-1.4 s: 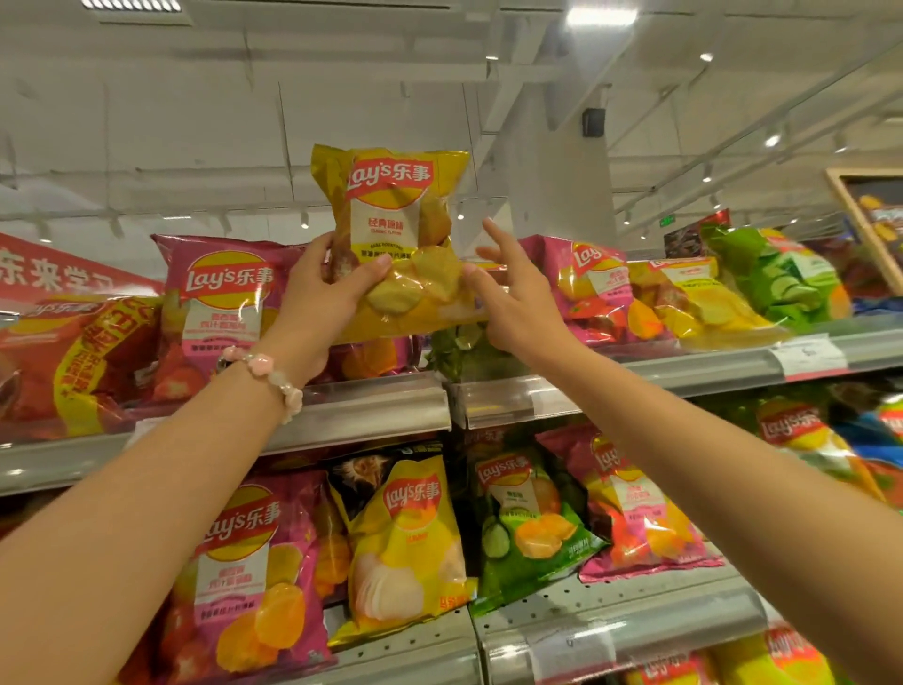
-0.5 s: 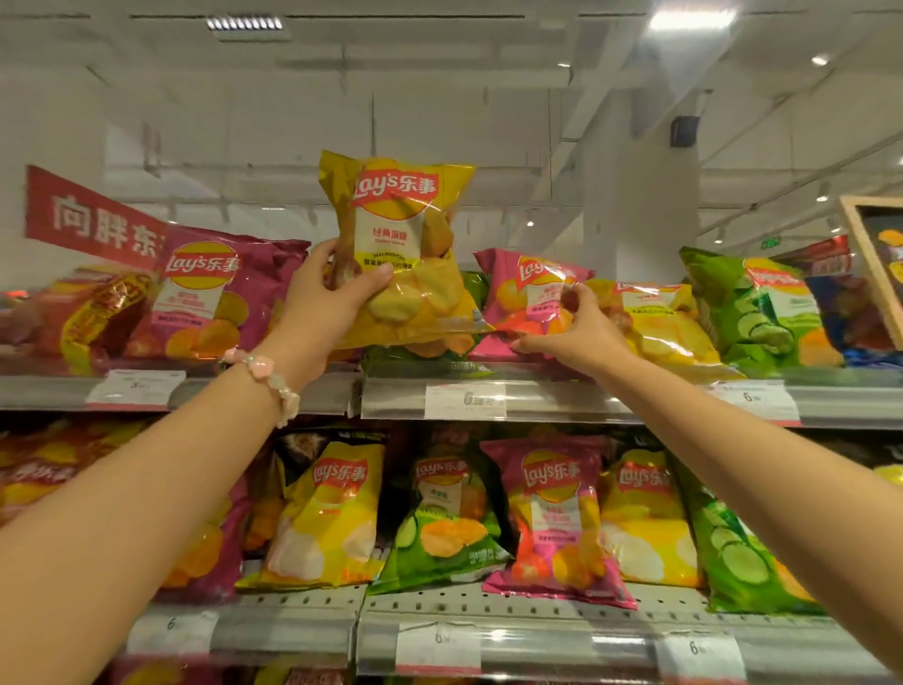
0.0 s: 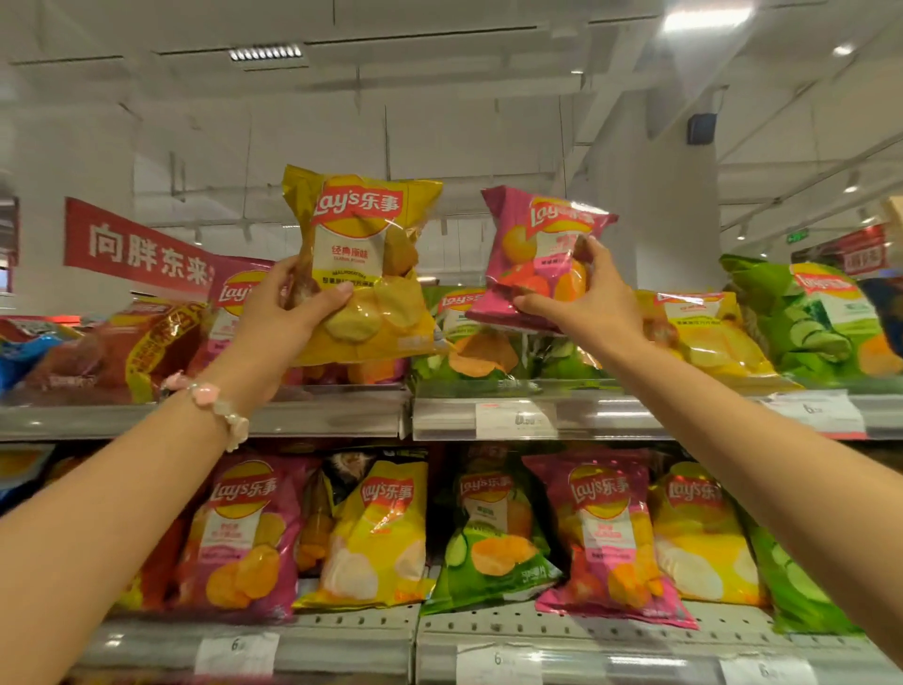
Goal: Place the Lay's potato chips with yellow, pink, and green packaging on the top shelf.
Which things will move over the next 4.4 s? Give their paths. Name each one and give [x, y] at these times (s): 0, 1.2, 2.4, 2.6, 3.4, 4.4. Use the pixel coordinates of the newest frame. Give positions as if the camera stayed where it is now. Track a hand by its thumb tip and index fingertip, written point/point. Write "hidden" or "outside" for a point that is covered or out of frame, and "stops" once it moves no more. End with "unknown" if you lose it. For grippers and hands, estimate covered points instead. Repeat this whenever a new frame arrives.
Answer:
yellow Lay's classic chip bag: [363, 266] [227, 264] [257, 293] [254, 295] [450, 297] [700, 308]
pink Lay's chip bag: [543, 258] [372, 316] [383, 321] [384, 324] [346, 315] [346, 315]
left hand: [349, 280]/[321, 251] [202, 277]/[192, 251] [232, 301]/[217, 274] [233, 304]/[218, 276] [431, 316]/[416, 279] [700, 326]/[666, 304]
right hand: [513, 292]/[579, 235] [312, 359]/[381, 311] [351, 368]/[358, 302] [350, 366]/[355, 310] [446, 325]/[470, 291] [801, 361]/[858, 286]

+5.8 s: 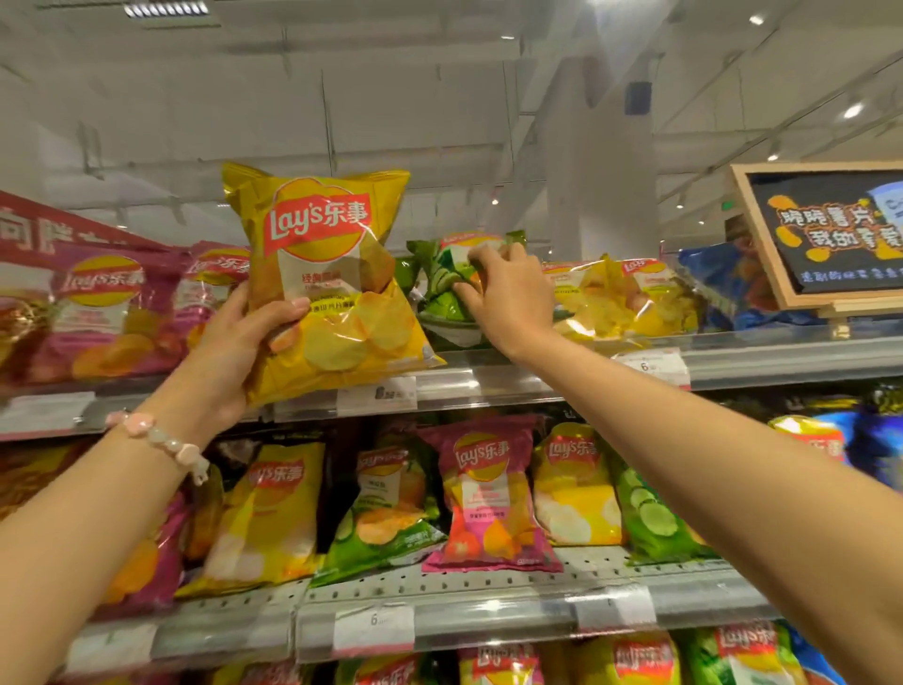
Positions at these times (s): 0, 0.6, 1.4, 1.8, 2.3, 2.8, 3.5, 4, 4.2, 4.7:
yellow Lay's classic chip bag: [327, 280] [362, 288] [584, 208] [654, 235] [635, 282] [646, 282] [659, 277] stops
green Lay's cucumber chip bag: [656, 508] [656, 508] [656, 508] [656, 508] [656, 508] [656, 508] [649, 474] [649, 471] [639, 468] [606, 471]
left hand: [305, 305]/[310, 280] [323, 309]/[326, 281] [594, 317]/[539, 234] [615, 398]/[589, 307] [614, 396]/[590, 308] [635, 417]/[623, 349] [613, 633]/[595, 510] [615, 630]/[595, 511] [627, 626]/[579, 520] [540, 539]/[463, 464]
right hand: [455, 280]/[472, 251] [442, 296]/[465, 263] [615, 240]/[651, 184] [694, 252]/[712, 211] [683, 288]/[689, 266] [716, 306]/[725, 263] [686, 501]/[708, 433] [686, 499]/[706, 434] [672, 489]/[693, 425] [628, 495]/[657, 429]

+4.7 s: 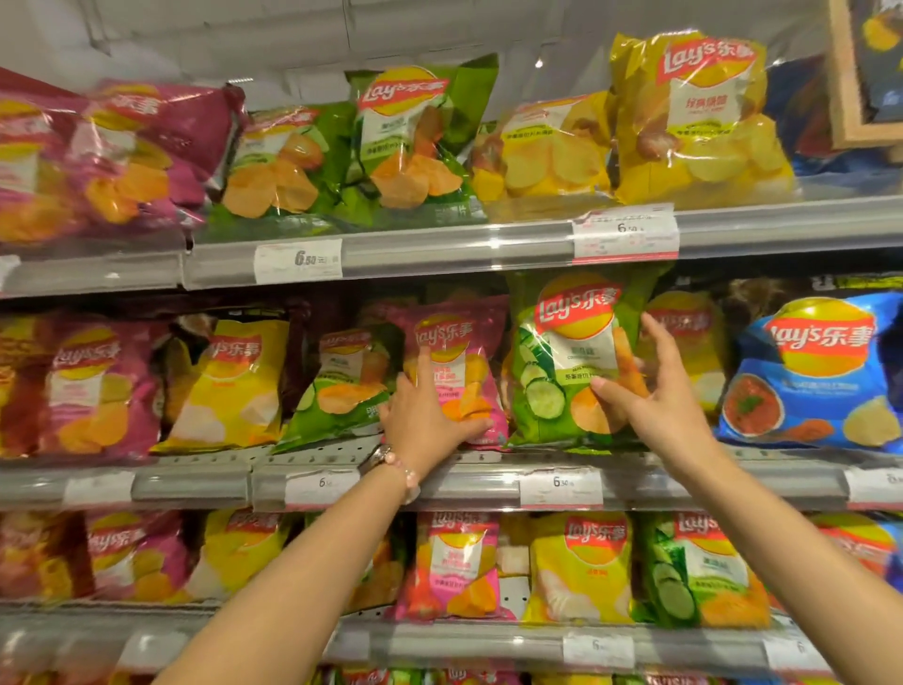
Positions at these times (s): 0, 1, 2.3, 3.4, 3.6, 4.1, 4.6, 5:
green Lay's cucumber chip bag: [578, 357] [497, 360] [454, 369] stops
pink Lay's chip bag: [454, 370] [338, 369] [321, 377] [322, 372] [277, 366] [254, 373] [243, 375] [235, 377]
yellow and black Lay's chip bag: [230, 381] [230, 381] [230, 381] [174, 373] [107, 390] [66, 400] [189, 406] [333, 416]
left hand: [496, 421]/[424, 345] [377, 417]/[297, 328] [241, 437]/[213, 347] [154, 407]/[126, 368] [76, 427]/[44, 380] [32, 444]/[8, 399] [149, 461]/[137, 405] [278, 422]/[296, 389]
right hand: [588, 381]/[638, 309] [503, 372]/[543, 309] [307, 386]/[369, 338] [301, 371]/[365, 326] [253, 359]/[314, 323] [226, 380]/[284, 355] [149, 397]/[215, 353] [315, 415]/[363, 365]

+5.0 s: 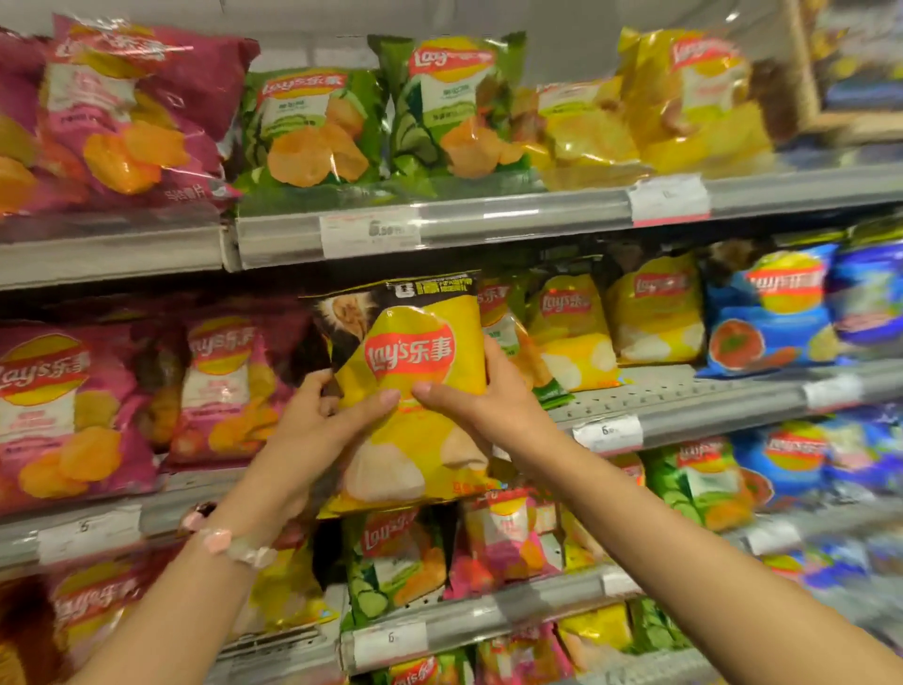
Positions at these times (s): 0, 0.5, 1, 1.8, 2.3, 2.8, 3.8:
yellow and black Lay's chip bag: [409, 395] [606, 357] [669, 313] stops
left hand: [392, 400]/[368, 372] [613, 377]/[570, 340] [615, 474]/[570, 398] [608, 460]/[566, 404] [671, 510]/[645, 459] [633, 582]/[615, 481] [630, 592]/[609, 484]
right hand: [415, 392]/[443, 338] [626, 337]/[638, 305] [691, 299]/[704, 278] [693, 321]/[719, 288] [740, 410]/[747, 376] [711, 485]/[730, 437] [711, 486]/[717, 469]

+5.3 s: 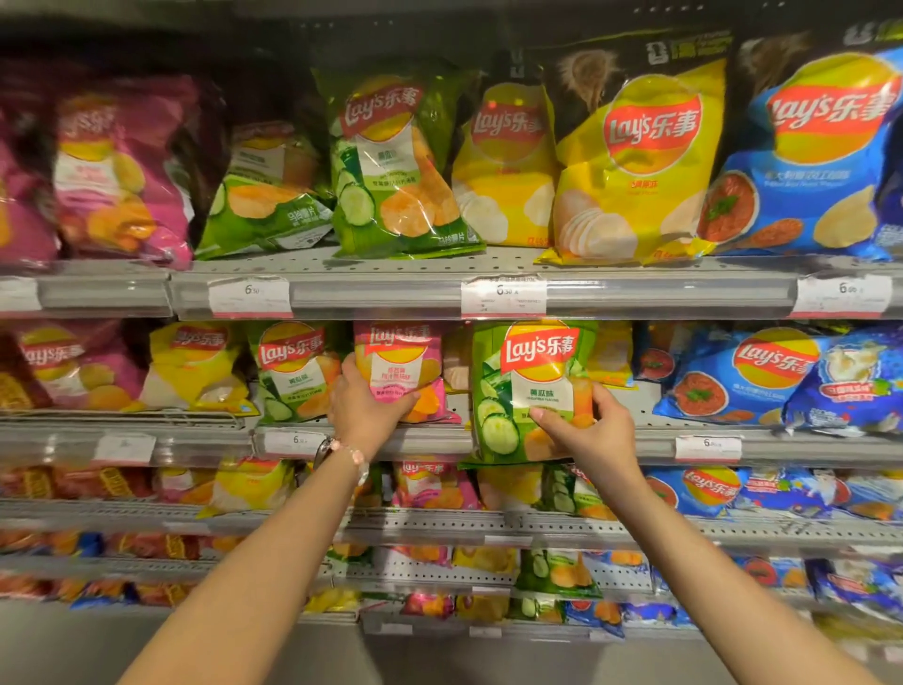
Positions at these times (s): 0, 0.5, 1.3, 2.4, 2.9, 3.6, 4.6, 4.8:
green Lay's cucumber chip bag: [533, 390] [471, 382] [401, 355] [400, 365] stops
pink Lay's chip bag: [402, 371] [338, 388] [253, 433] [242, 430] [223, 412] [225, 411] [178, 392] [147, 385]
yellow and black Lay's chip bag: [195, 367] [195, 367] [195, 367] [195, 367] [194, 363] [207, 359] [99, 399] [71, 420]
left hand: [420, 393]/[356, 356] [357, 419]/[311, 375] [271, 480]/[242, 412] [263, 482]/[230, 420] [182, 398]/[142, 365] [204, 379]/[148, 339] [50, 459]/[24, 372] [17, 484]/outside
right hand: [531, 411]/[556, 394] [468, 398]/[499, 392] [390, 378]/[428, 366] [238, 453]/[299, 395] [226, 424]/[265, 388] [229, 425]/[264, 388] [170, 396]/[216, 361] [145, 385]/[184, 354]

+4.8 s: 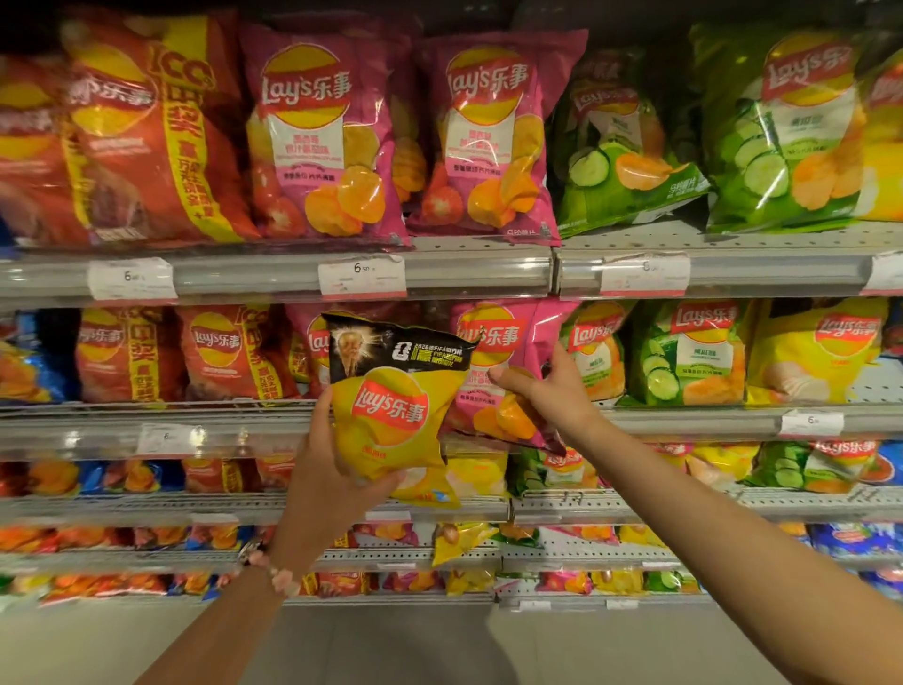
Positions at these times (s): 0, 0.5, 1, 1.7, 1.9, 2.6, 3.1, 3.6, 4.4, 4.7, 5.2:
pink Lay's chip bag: [501, 370] [459, 337] [483, 339] [483, 339] [483, 339] [483, 339] [483, 339] [483, 339] [483, 339] [483, 339] hidden
yellow and black Lay's chip bag: [395, 410] [373, 420] [441, 398] [652, 402] [739, 410] outside outside [874, 353] [883, 352] [891, 349] [895, 333]
left hand: [411, 477]/[341, 381] [387, 488]/[315, 392] [464, 463]/[389, 372] [648, 489]/[584, 372] [773, 512]/[679, 380] [748, 435]/[778, 341] [696, 412]/[730, 350] [697, 394]/[733, 347] [719, 447]/[718, 363] [730, 435]/[759, 388] [730, 534]/[732, 482]
right hand: [492, 371]/[512, 338] [460, 346]/[481, 327] [488, 376]/[525, 349] [630, 434]/[697, 398] [725, 437]/[792, 408] outside outside outside [897, 360]/outside outside [851, 485]/[893, 464]

